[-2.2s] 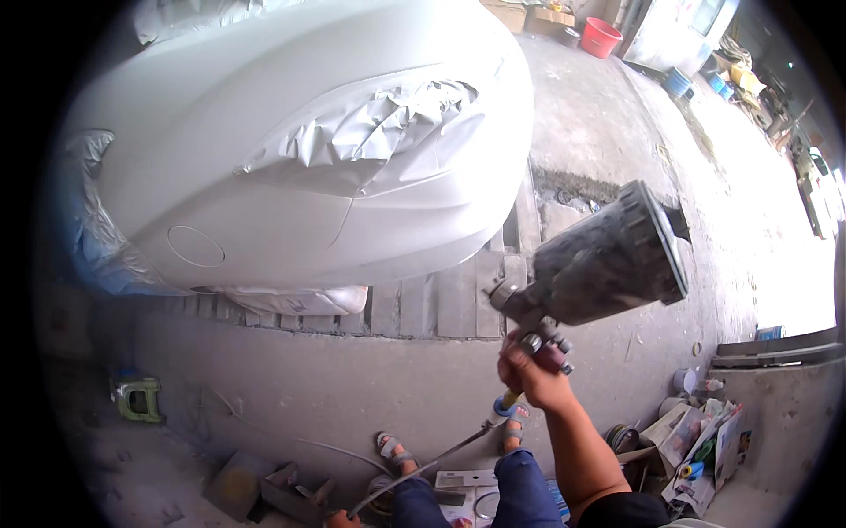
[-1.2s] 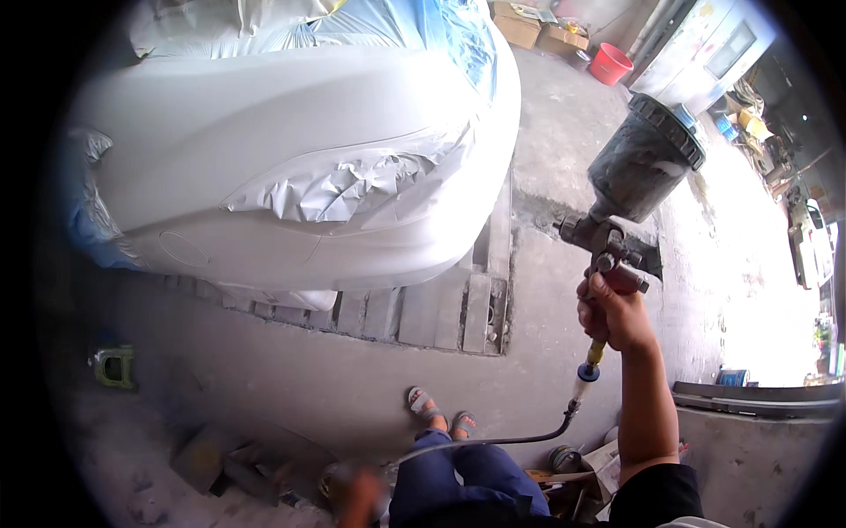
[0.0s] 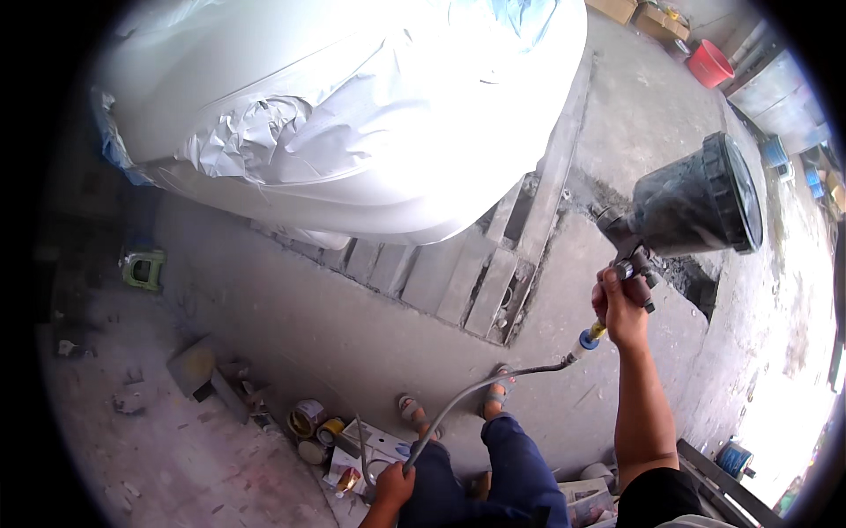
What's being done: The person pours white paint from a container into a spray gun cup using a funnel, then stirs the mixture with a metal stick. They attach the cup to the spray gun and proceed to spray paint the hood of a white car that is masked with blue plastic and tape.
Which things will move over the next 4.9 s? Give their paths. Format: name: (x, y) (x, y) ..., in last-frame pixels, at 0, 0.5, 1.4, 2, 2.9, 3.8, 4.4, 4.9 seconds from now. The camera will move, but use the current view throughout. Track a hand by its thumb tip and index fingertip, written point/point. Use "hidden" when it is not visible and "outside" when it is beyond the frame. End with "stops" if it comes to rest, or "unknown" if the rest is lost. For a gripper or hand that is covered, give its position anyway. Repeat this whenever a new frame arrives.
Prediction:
spray gun with gray paint cup: (668, 214) (634, 232) (545, 373) (442, 347) (365, 342) (300, 324) (441, 349) (334, 299)
gray air hose: (465, 392) (469, 402) (429, 432) (356, 412) (322, 393) (327, 403) (370, 399) (343, 386)
left hand: (414, 469)/(404, 471) (410, 475)/(400, 479) (370, 479)/(365, 472) (318, 448)/(314, 440) (292, 436)/(290, 432) (311, 441)/(308, 433) (342, 443)/(340, 435) (330, 429)/(326, 422)
right hand: (606, 271)/(602, 279) (585, 286)/(582, 297) (501, 389)/(502, 384) (410, 351)/(419, 346) (335, 334)/(341, 337) (302, 323)/(309, 310) (411, 345)/(417, 343) (336, 319)/(339, 301)

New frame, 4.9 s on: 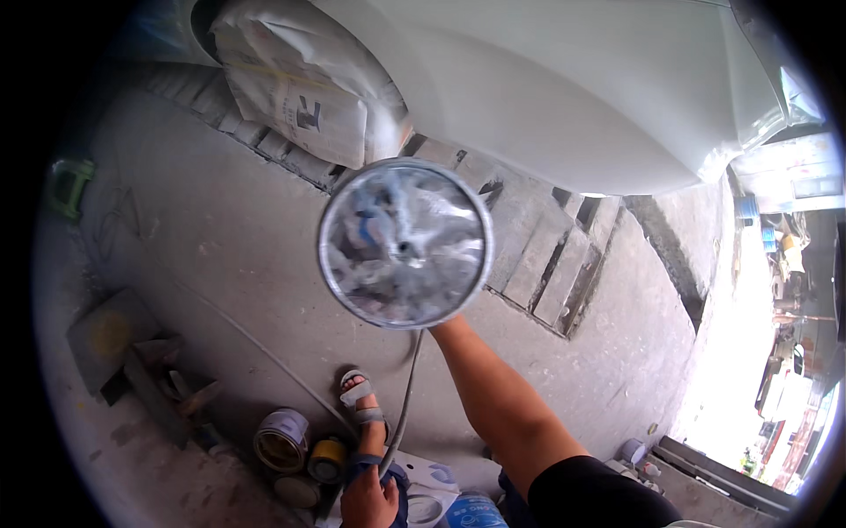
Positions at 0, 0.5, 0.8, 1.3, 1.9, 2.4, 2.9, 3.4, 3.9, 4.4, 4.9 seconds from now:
spray gun with gray paint cup: (404, 246) (605, 322) (435, 248) (604, 293) (491, 227) (614, 321) (424, 225) (530, 241) (473, 223) (454, 229) (637, 340)
gray air hose: (406, 403) (475, 415) (420, 401) (408, 423) (335, 404) (384, 408) (422, 412) (438, 407) (434, 401) (449, 390) (510, 465)
left hand: (395, 482)/(377, 469) (443, 456)/(423, 457) (376, 427)/(366, 429) (314, 481)/(298, 474) (236, 501)/(223, 494) (270, 474)/(259, 467) (364, 478)/(349, 459) (395, 475)/(391, 463) (413, 479)/(412, 458) (413, 476)/(414, 456) (463, 514)/(453, 501)
right hand: (403, 282)/(412, 250) (551, 331)/(556, 325) (442, 283)/(456, 258) (540, 308)/(539, 315) (418, 262)/(419, 264) (556, 320)/(554, 318) (459, 272)/(467, 252) (514, 286)/(523, 274) (482, 261)/(491, 244) (472, 254)/(480, 237) (598, 360)/(603, 354)

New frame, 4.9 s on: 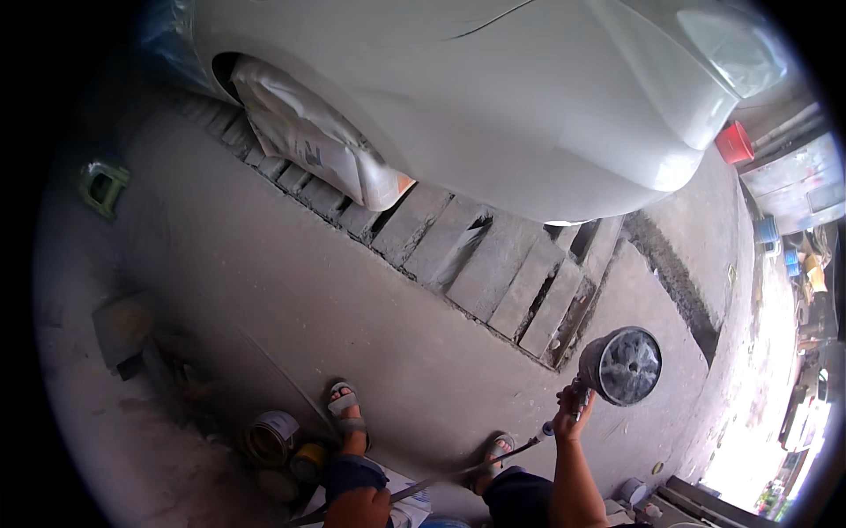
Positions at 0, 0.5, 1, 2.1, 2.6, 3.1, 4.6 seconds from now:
spray gun with gray paint cup: (611, 370) (667, 402) (765, 347) (748, 258) (700, 285) (643, 291) (689, 248)
gray air hose: (449, 477) (499, 511) (536, 460) (643, 405) (622, 395) (635, 388) (620, 406)
left hand: (393, 512)/(387, 498) outside outside (662, 494)/(654, 498) (638, 481)/(630, 487) (629, 445)/(626, 447) (600, 464)/(596, 465)
right hand: (566, 388)/(573, 382) (628, 423)/(620, 423) (739, 384)/(735, 384) (725, 276)/(725, 279) (680, 299)/(680, 300) (651, 288)/(653, 273) (665, 285)/(662, 285)

